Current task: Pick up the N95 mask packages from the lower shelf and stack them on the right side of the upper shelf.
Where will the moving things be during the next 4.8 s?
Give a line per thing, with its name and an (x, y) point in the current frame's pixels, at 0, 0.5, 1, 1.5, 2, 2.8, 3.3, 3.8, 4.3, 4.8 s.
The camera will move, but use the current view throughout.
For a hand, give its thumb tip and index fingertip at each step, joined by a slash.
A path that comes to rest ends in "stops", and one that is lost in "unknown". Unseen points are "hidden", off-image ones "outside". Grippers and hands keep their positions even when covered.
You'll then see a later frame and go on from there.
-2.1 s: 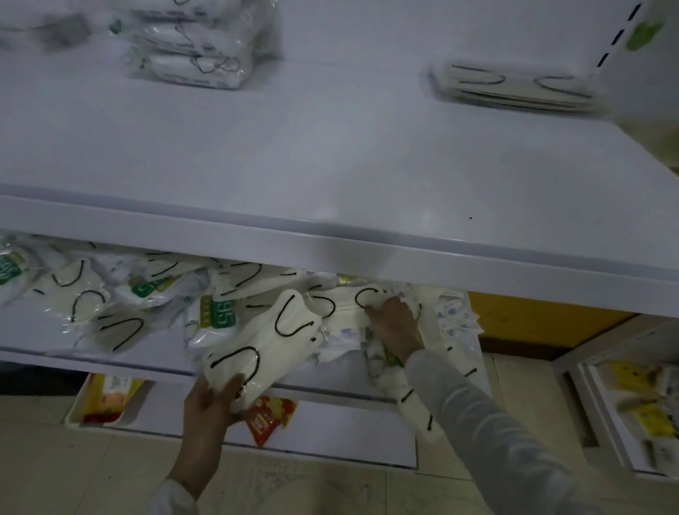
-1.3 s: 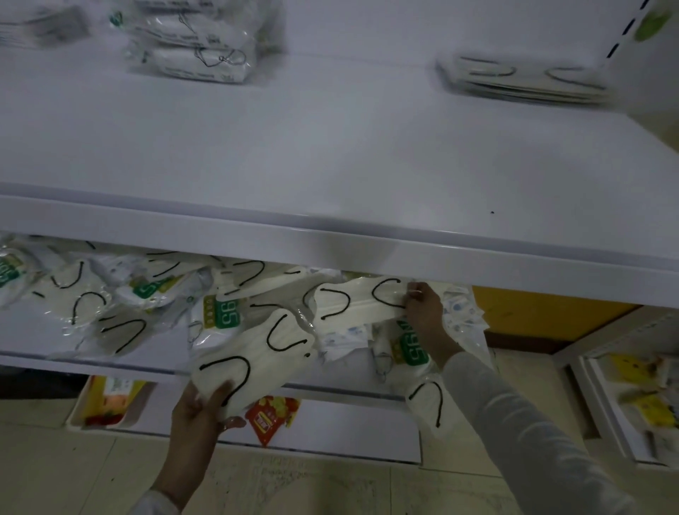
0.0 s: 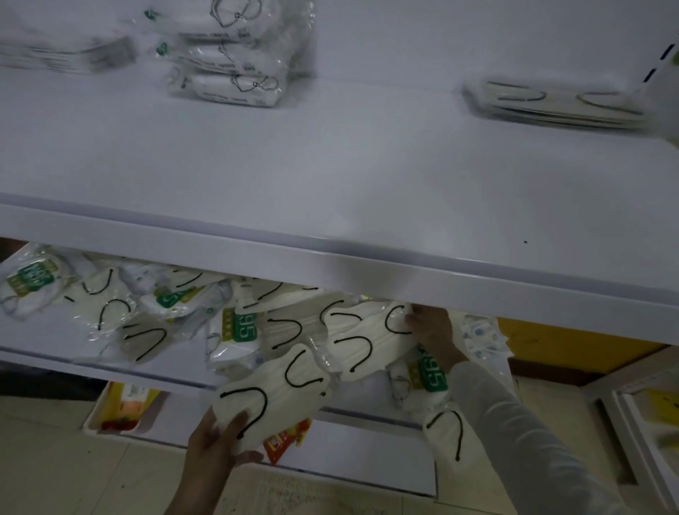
cream mask packet with black loops: (301, 383) (296, 380) (344, 365) (514, 62) (492, 136) (473, 135) outside outside outside outside
cream mask packet with black loops: (389, 322) (399, 332) (364, 376) (506, 118) (484, 139) (464, 140) outside outside outside outside

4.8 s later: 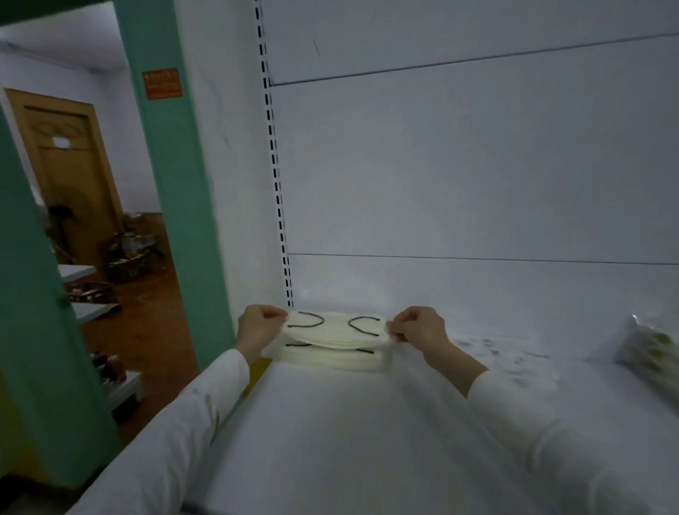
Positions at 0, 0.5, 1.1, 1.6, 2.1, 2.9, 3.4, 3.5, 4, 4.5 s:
left hand: (284, 318)/(287, 315) (285, 321)/(289, 324) (310, 317)/(315, 312) (482, 493)/(498, 487) outside outside outside outside outside outside
right hand: (388, 328)/(395, 328) (388, 334)/(384, 333) (414, 333)/(416, 317) outside/(595, 511) outside outside outside outside outside outside

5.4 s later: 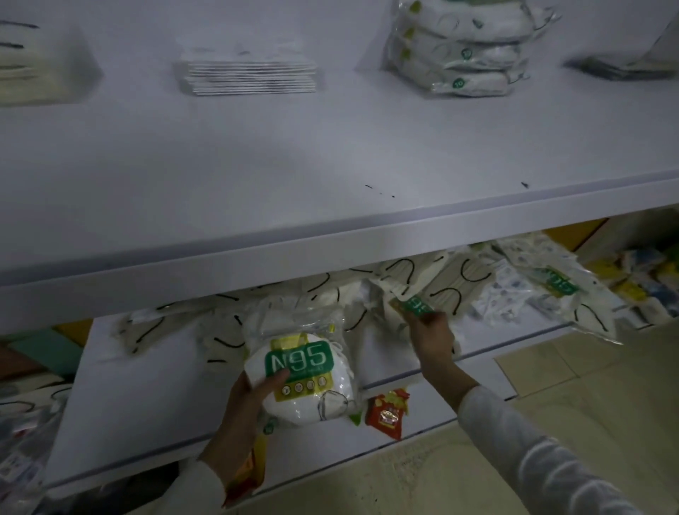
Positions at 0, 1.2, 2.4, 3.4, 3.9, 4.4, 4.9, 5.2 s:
green-labeled N95 mask package: (292, 391) (379, 369) outside (501, 4) outside (510, 0) stops
green-labeled N95 mask package: (302, 372) (382, 358) outside outside outside outside outside outside
green-labeled N95 mask package: (416, 313) (387, 349) outside outside outside outside outside outside
left hand: (298, 378)/(288, 355) (338, 342)/(333, 338) outside outside outside outside outside outside
right hand: (405, 309)/(417, 314) (441, 354)/(428, 333) outside outside outside outside outside outside

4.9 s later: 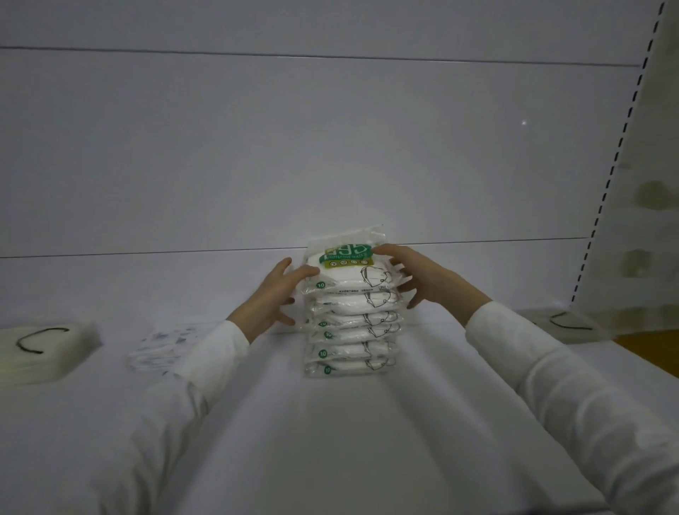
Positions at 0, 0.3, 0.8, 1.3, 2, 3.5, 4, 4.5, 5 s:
gray mask packet with black loops: hidden hidden hidden hidden hidden (379, 501) (384, 492) (402, 509) outside
left hand: (317, 269)/(291, 260) (303, 269)/(283, 265) (316, 398)/(296, 369) outside outside outside outside outside outside
right hand: (370, 251)/(380, 264) (387, 246)/(399, 253) (400, 362)/(404, 312) outside outside outside (388, 494)/(405, 495) (435, 482)/(431, 479) outside

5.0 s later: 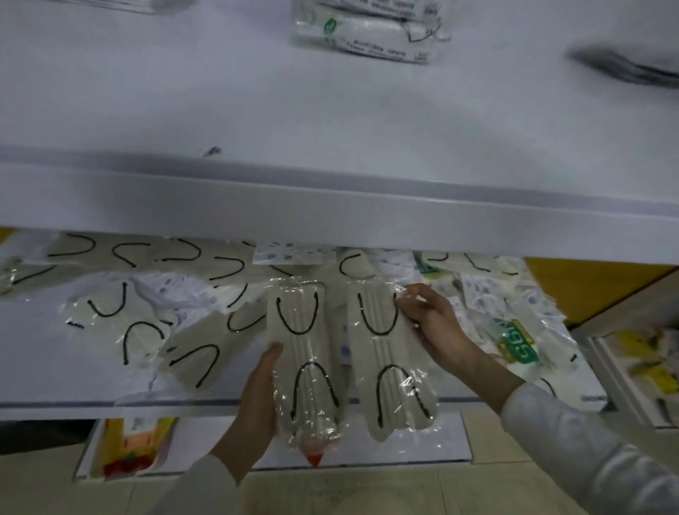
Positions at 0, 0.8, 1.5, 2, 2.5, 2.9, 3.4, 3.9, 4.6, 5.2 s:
gray mask packet with black loops: (306, 361) (278, 322) outside (335, 16) outside outside outside (669, 65) (677, 58) (677, 58)
gray mask packet with black loops: (390, 356) (290, 320) outside (334, 28) outside outside outside (666, 64) (675, 55) (675, 55)
left hand: (284, 342)/(300, 346) (299, 319)/(298, 295) outside outside/(168, 20) outside outside outside (624, 33)/(623, 42) outside outside
right hand: (397, 302)/(401, 297) (342, 343)/(351, 318) outside (485, 69)/(488, 31) outside outside outside outside outside outside

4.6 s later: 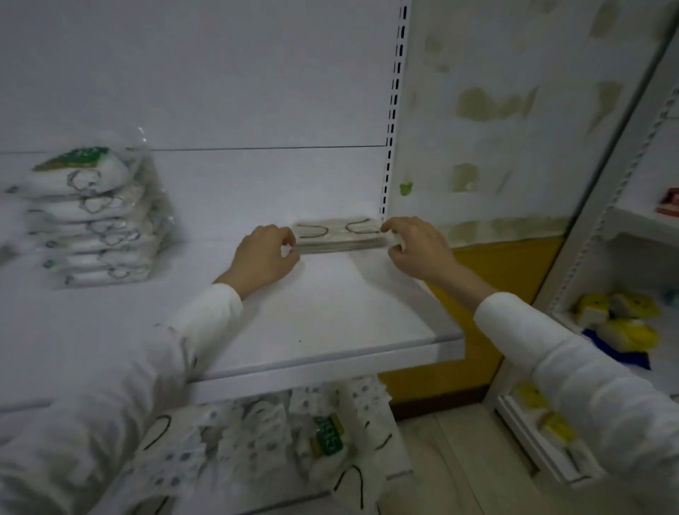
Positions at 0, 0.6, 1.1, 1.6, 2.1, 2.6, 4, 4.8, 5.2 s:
blue-patterned white mask packet: (313, 400) (313, 400) (313, 400) (305, 394) (310, 395) outside (254, 441) (273, 298) (278, 295)
blue-patterned white mask packet: (260, 441) (260, 441) (260, 441) (260, 441) (260, 441) (253, 448) (282, 418) (272, 285) (277, 287)
left hand: (296, 249)/(292, 241) (295, 450)/(302, 449) (219, 512)/(229, 505) outside (243, 493)/(255, 496) (202, 514)/(196, 502) (238, 447)/(239, 418) (227, 308)/(218, 288) (217, 305)/(226, 311)
right hand: (396, 243)/(385, 227) (406, 471)/(388, 472) (330, 395)/(335, 401) (307, 388)/(323, 398) (322, 399)/(324, 399) (258, 441)/(268, 413) (302, 442)/(295, 423) (307, 303)/(313, 272) (317, 293)/(311, 279)

